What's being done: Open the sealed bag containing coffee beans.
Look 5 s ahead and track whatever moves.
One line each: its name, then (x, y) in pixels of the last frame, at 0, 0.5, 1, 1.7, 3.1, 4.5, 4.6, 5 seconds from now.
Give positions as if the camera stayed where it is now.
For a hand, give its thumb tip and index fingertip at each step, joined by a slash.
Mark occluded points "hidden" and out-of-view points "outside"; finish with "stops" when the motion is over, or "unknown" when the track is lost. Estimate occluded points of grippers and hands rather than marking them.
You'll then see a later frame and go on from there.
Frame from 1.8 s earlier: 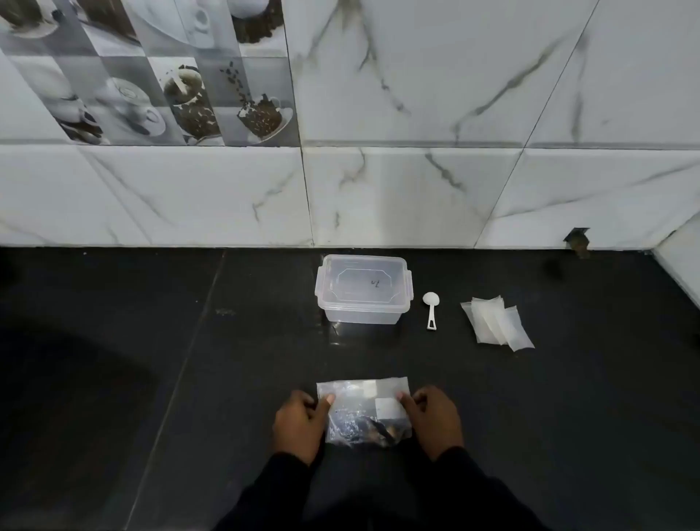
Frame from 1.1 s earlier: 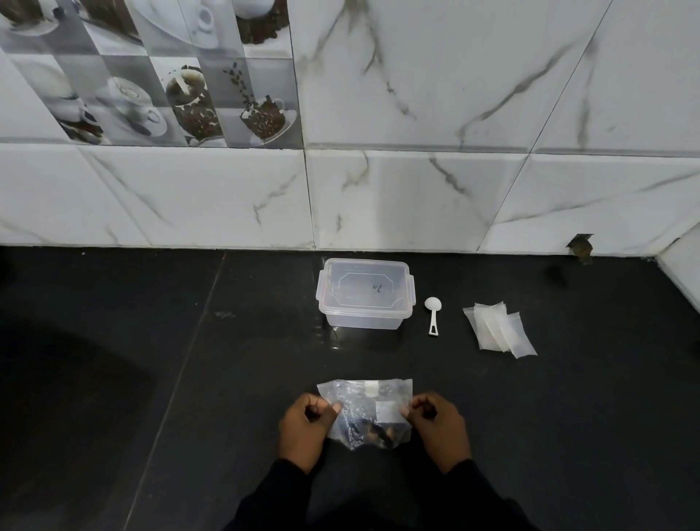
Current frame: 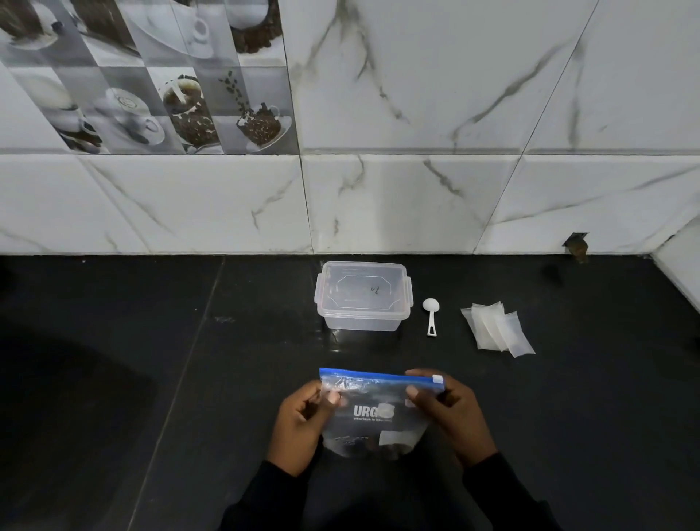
clear zip bag with blue seal: (376, 414) (376, 401) (379, 401) (378, 397) (383, 397) (383, 398) (379, 400) (371, 411)
left hand: (337, 394)/(345, 401) (340, 382)/(325, 376) (335, 380)/(327, 358) (443, 368)/(438, 350) (328, 369)/(331, 368) (346, 391)/(364, 373) (351, 387)/(348, 362) (380, 410)/(365, 412)
right hand: (412, 393)/(409, 381) (409, 391)/(410, 379) (438, 382)/(434, 380) (438, 374)/(435, 364) (445, 375)/(441, 372) (411, 399)/(381, 375) (406, 402)/(380, 359) (372, 408)/(376, 410)

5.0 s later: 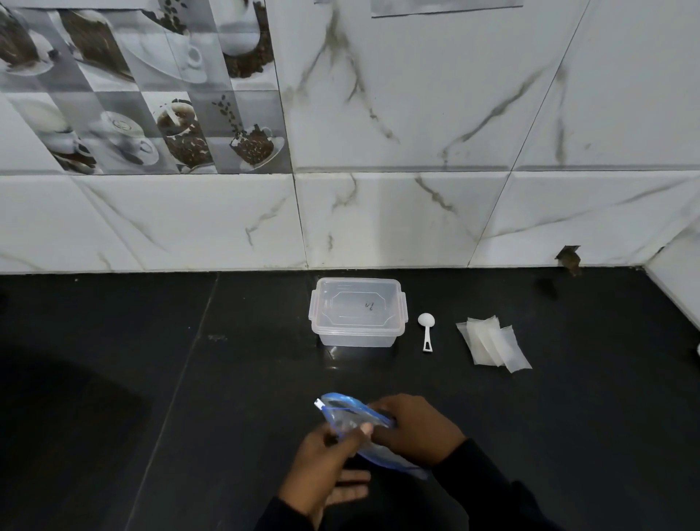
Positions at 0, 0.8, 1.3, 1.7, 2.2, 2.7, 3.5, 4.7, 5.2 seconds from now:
clear zip bag with blue seal: (365, 432) (361, 413) (364, 416) (373, 421) (360, 435) (375, 424) stops
left hand: (375, 432)/(359, 433) (339, 405)/(355, 404) (348, 412)/(374, 402) (359, 422)/(358, 396) (344, 401)/(363, 406) (386, 427)/(378, 409) (371, 421)/(399, 408) (356, 427)/(372, 410) (356, 430)/(379, 393)
right hand: (366, 429)/(371, 431) (392, 411)/(382, 409) (383, 408)/(368, 406) (383, 406)/(365, 401) (356, 429)/(359, 401) (380, 380)/(362, 396) (388, 407)/(367, 394) (389, 404)/(378, 398) (382, 406)/(384, 399)

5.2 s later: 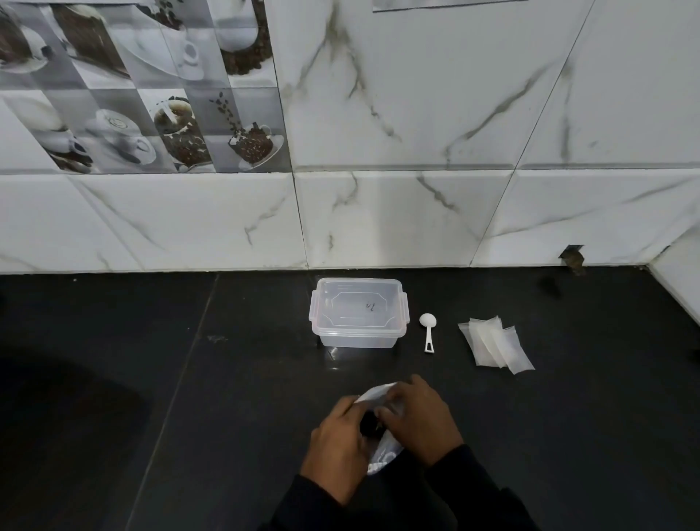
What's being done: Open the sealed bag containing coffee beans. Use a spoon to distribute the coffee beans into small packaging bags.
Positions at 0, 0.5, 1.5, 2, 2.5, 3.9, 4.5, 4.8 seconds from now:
white plastic measuring spoon: (428, 330) (428, 330) (428, 330) (428, 330) (428, 330) (446, 334) (404, 389) (388, 426)
left hand: (357, 434)/(381, 396) (344, 427)/(366, 396) (352, 437)/(361, 414) (362, 433)/(365, 419) (365, 438)/(366, 418) (371, 441)/(364, 415) (363, 438)/(358, 422) (357, 433)/(359, 424)
right hand: (384, 409)/(386, 402) (389, 426)/(375, 400) (395, 434)/(392, 419) (414, 365)/(421, 365) (422, 344)/(434, 343) (445, 346)/(445, 346) (417, 416)/(412, 419) (402, 436)/(404, 443)

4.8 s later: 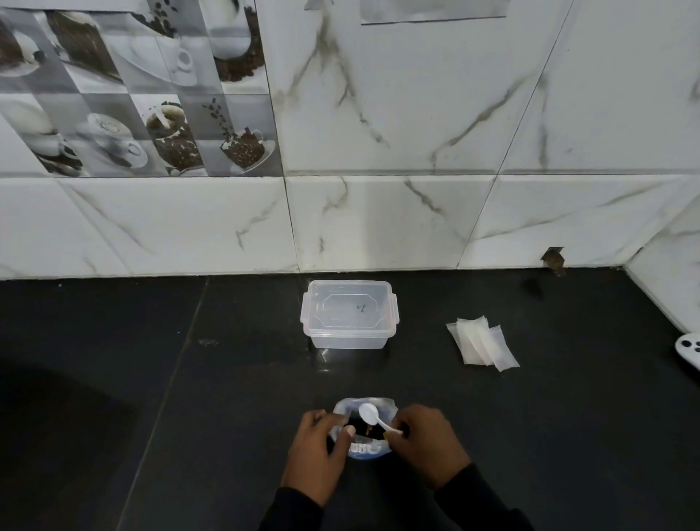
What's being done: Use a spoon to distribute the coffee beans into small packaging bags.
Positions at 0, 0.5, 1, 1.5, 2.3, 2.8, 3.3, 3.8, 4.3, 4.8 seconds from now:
clear zip bag with blue seal: (365, 428) (365, 430) (372, 427) (364, 430) (380, 421) (363, 427) stops
small clear packaging bag: (500, 349) (500, 349) (500, 349) (500, 349) (500, 349) (500, 349) (500, 349) (495, 351) (442, 357) (344, 403)
left hand: (349, 430)/(351, 422) (343, 438)/(359, 420) (359, 428)/(369, 405) (353, 445)/(351, 419) (372, 425)/(383, 405) (356, 435)/(360, 415) (355, 424)/(363, 412) (344, 410)/(343, 398) (361, 388)/(357, 381) (332, 397)/(325, 389)
right hand: (393, 432)/(395, 439) (374, 429)/(375, 423) (399, 433)/(397, 436) (396, 422)/(396, 432) (400, 428)/(401, 435) (393, 422)/(393, 432) (419, 372)/(433, 399) (493, 354)/(507, 334) (453, 361)/(462, 367) (359, 414)/(359, 407)

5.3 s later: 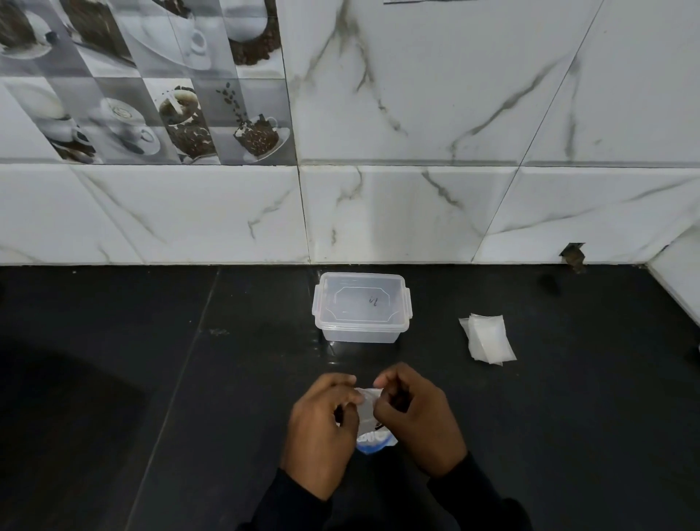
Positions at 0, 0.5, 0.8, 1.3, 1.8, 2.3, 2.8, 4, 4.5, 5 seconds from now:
clear zip bag with blue seal: (373, 429) (373, 429) (373, 429) (373, 429) (373, 429) (373, 429) (373, 429) (382, 410) (374, 413) (372, 411)
white plastic measuring spoon: (388, 415) (388, 415) (387, 414) (398, 400) (386, 391) (369, 402) (396, 383) (400, 402) (393, 407) (397, 401)
small clear packaging bag: (366, 407) (328, 408) (334, 416) (347, 414) (362, 415) (355, 416) (326, 423) (350, 428) (340, 424) (325, 399)
left hand: (346, 404)/(364, 404) (313, 401)/(332, 397) (318, 402)/(337, 401) (334, 403)/(351, 395) (357, 395)/(357, 404) (352, 395)/(357, 392) (315, 387)/(326, 403) (369, 394)/(355, 402) (345, 385)/(325, 415) (312, 384)/(331, 387)
right hand: (380, 405)/(375, 392) (402, 404)/(419, 404) (407, 414)/(413, 430) (425, 403)/(421, 415) (410, 408)/(410, 412) (386, 441)/(388, 429) (413, 399)/(415, 401) (418, 406)/(418, 421) (396, 418)/(408, 428) (413, 409)/(415, 418)

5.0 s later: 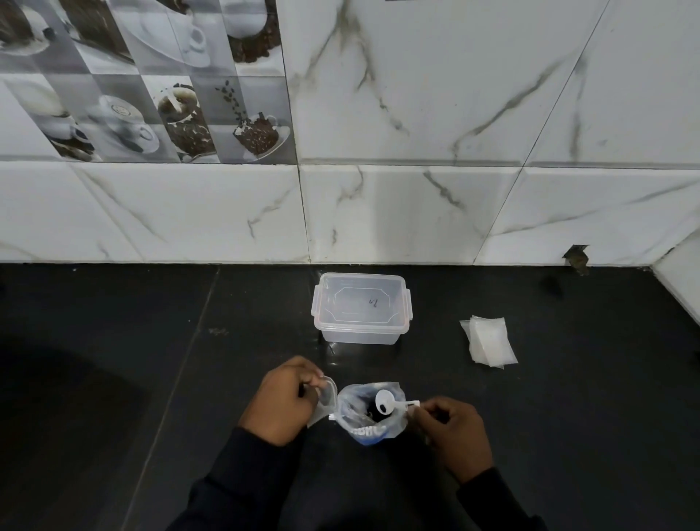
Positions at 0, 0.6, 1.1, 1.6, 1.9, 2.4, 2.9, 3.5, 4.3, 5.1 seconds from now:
white plastic measuring spoon: (396, 404) (380, 416) (393, 409) (399, 398) (392, 372) (370, 383) (368, 410) stops
small clear packaging bag: (323, 402) (332, 438) (341, 427) (331, 411) (340, 397) (353, 404) (336, 395) (333, 394) (284, 382) (214, 386)
left hand: (309, 386)/(329, 390) (359, 407)/(334, 411) (351, 399)/(342, 412) (318, 398)/(323, 406) (330, 390)/(345, 382) (352, 386)/(362, 381) (319, 389)/(335, 380) (320, 378)/(328, 366) (272, 362)/(265, 382) (200, 398)/(199, 386)
right hand: (412, 412)/(414, 422) (379, 422)/(387, 427) (420, 411)/(416, 423) (419, 401)/(423, 417) (420, 384)/(424, 398) (386, 426)/(388, 417) (384, 400)/(396, 418) (344, 391)/(349, 392) (288, 353)/(293, 359) (226, 370)/(230, 371)

